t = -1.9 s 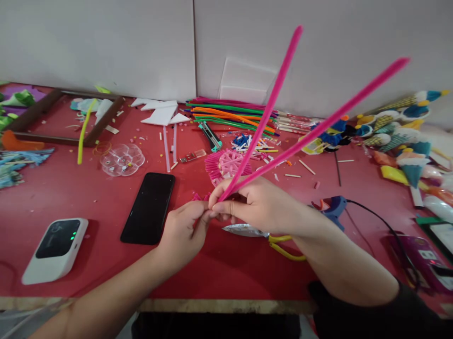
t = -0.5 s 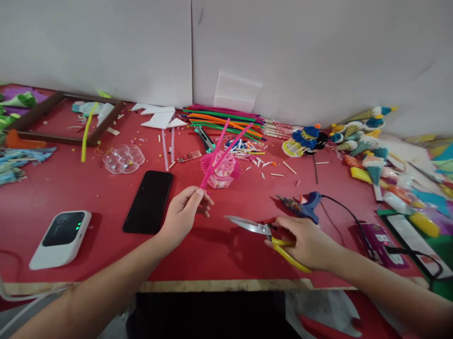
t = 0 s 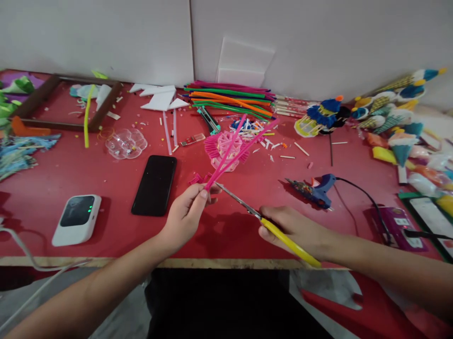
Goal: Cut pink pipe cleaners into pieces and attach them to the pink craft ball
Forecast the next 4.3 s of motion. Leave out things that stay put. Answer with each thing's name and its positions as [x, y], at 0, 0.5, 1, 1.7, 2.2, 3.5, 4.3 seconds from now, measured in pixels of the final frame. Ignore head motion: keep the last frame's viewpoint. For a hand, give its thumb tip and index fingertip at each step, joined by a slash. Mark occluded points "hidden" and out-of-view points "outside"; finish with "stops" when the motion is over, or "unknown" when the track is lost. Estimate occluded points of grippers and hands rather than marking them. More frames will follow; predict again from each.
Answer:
pair of long pink pipe cleaners: [232, 153] [228, 161] [227, 160] [228, 159] [228, 159] [285, 141] [280, 152]
yellow and red handled scissors: [260, 217] [249, 223] [246, 224] [246, 223] [262, 217] [260, 213] [260, 213]
small bunch of short pink pipe cleaner pieces: hidden hidden hidden [201, 196] [178, 185] [210, 165] [219, 178]
left hand: [206, 190]/[207, 209] [205, 198]/[205, 214] [204, 199]/[208, 212] [204, 200]/[204, 215] [180, 187]/[184, 200] [212, 166]/[215, 181] [221, 180]/[223, 193]
right hand: [253, 231]/[270, 234] [241, 238]/[260, 239] [237, 238]/[256, 240] [231, 238]/[257, 243] [270, 224]/[276, 218] [236, 174]/[228, 180] [233, 181]/[230, 187]

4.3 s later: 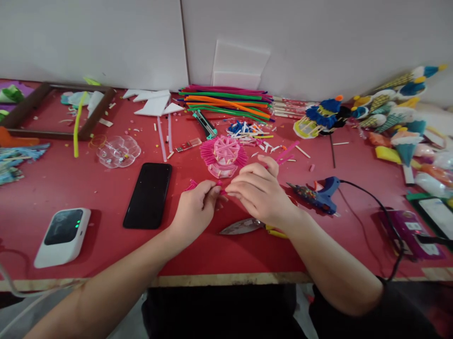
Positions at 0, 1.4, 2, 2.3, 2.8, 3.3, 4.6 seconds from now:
pair of long pink pipe cleaners: [281, 156] [280, 164] [281, 164] [271, 152] [278, 146] [258, 160] [264, 158]
small bunch of short pink pipe cleaner pieces: [217, 186] [223, 191] [226, 191] [226, 191] [226, 195] [232, 208] [233, 210]
left hand: [219, 188]/[221, 202] [229, 189]/[227, 199] [232, 193]/[230, 203] [233, 192]/[229, 203] [232, 197]/[232, 212] [231, 209]/[228, 217] [236, 213]/[229, 214]
right hand: [231, 189]/[228, 196] [233, 190]/[228, 197] [233, 191]/[230, 199] [233, 190]/[229, 189] [223, 196]/[225, 198] [232, 199]/[232, 202] [235, 205]/[234, 203]

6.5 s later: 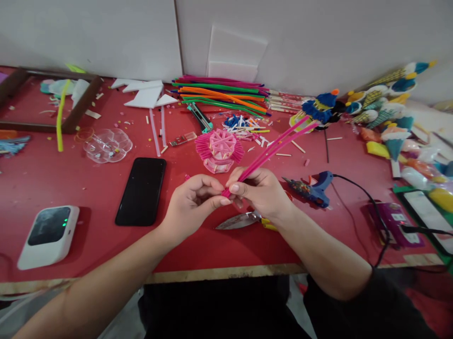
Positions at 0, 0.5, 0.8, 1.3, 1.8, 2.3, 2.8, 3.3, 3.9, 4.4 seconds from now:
pair of long pink pipe cleaners: [270, 151] [273, 158] [279, 160] [287, 165] [282, 164] [281, 152] [276, 154] [266, 148] [252, 156] [250, 146]
small bunch of short pink pipe cleaner pieces: [226, 194] [227, 199] [225, 197] [227, 199] [228, 198] [228, 198] [225, 194] [222, 190] [229, 205] [229, 210]
left hand: [236, 201]/[220, 194] [232, 206]/[229, 191] [228, 203]/[228, 191] [230, 205]/[230, 198] [229, 204]/[225, 200] [237, 210]/[225, 201] [238, 207]/[221, 201] [226, 196]/[210, 190] [234, 212]/[216, 207] [233, 214]/[220, 208]
right hand: [227, 187]/[229, 190] [229, 199]/[230, 196] [229, 197]/[233, 189] [228, 200]/[238, 190] [233, 194]/[233, 190] [229, 193]/[233, 193] [226, 202]/[228, 204] [223, 195]/[223, 192] [229, 192]/[229, 197] [228, 198]/[228, 203]

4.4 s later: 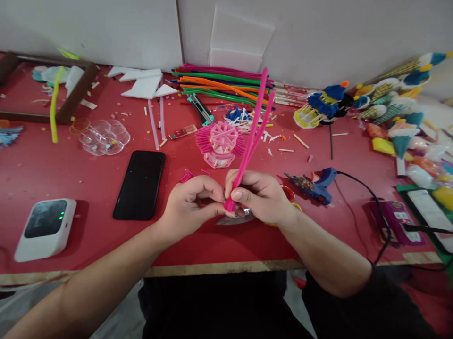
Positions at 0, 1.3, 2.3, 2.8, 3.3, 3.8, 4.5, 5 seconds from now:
pair of long pink pipe cleaners: [253, 138] [267, 141] [260, 137] [242, 112] [196, 150] [205, 169] [211, 171] [209, 171]
yellow and red handled scissors: [251, 217] [251, 217] [251, 217] [251, 217] [264, 218] [262, 227] [252, 235] [248, 231]
small bunch of short pink pipe cleaner pieces: [229, 205] [229, 190] [220, 182] [216, 179] [191, 200] [196, 216] stops
left hand: [233, 210]/[220, 203] [237, 201]/[224, 184] [240, 196]/[238, 205] [223, 187]/[223, 196] [200, 208]/[201, 219] [204, 221]/[210, 231] [206, 225]/[211, 235] [203, 224]/[206, 235]
right hand: [228, 194]/[228, 199] [231, 174]/[230, 180] [222, 184]/[224, 189] [237, 186]/[236, 183] [281, 213]/[275, 212] [251, 242]/[265, 237] [243, 252]/[260, 244] [239, 251]/[258, 241]

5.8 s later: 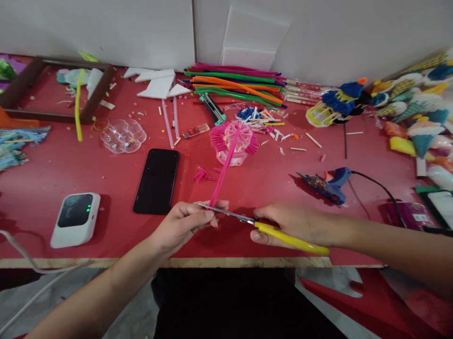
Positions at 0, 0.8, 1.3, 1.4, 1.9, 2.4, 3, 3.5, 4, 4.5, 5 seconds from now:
pair of long pink pipe cleaners: [226, 166] [223, 164] [223, 164] [223, 164] [223, 164] [223, 164] [223, 164] [206, 184] [195, 137] hidden hidden
yellow and red handled scissors: [255, 223] [254, 225] [263, 222] [266, 217] [277, 206] [267, 211] [265, 203] stops
small bunch of short pink pipe cleaner pieces: [211, 208] [210, 211] [214, 218] [213, 216] [210, 211] [227, 231] [215, 212] [182, 193] [182, 205] [220, 181] [218, 185]
left hand: [217, 215]/[219, 226] [218, 213]/[220, 227] [224, 222]/[230, 234] [222, 220]/[227, 232] [216, 215]/[223, 226] [230, 236]/[221, 259] [219, 216]/[225, 226] [189, 193]/[194, 205] [189, 206]/[195, 212] [223, 188]/[222, 199] [217, 189]/[215, 189]
right hand: [245, 244]/[267, 238] [256, 236]/[275, 241] [266, 227]/[277, 223] [270, 219]/[282, 219] [276, 214]/[295, 211] [245, 224]/[240, 204] [330, 57]/[305, 93] [220, 170]/[200, 171] [206, 133]/[194, 137] [236, 93]/[235, 85] [264, 135]/[253, 130]

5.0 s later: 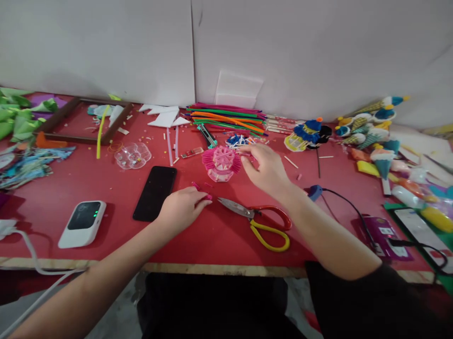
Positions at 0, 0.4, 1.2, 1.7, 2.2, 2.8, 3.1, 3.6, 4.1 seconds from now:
pink craft ball: [222, 162] [222, 162] [229, 162] [219, 160] [206, 161] [208, 162] stops
blue hot glue gun: [314, 192] [314, 192] [305, 202] [325, 151] [272, 192] [252, 197] [253, 198] [256, 199] [258, 199]
left hand: [208, 201]/[207, 201] [205, 176]/[203, 166] [221, 157]/[216, 156] [205, 162]/[207, 156] [197, 165]/[198, 162] [209, 170]/[202, 165] [211, 171]/[202, 167] [211, 173]/[204, 167] [213, 173]/[205, 166]
right hand: [244, 158]/[237, 154] [237, 184]/[236, 184] [317, 203]/[300, 193] [307, 158]/[311, 162] [260, 198]/[255, 187] [251, 200]/[248, 196] [252, 203]/[252, 198] [256, 204]/[255, 199] [257, 204]/[257, 199]

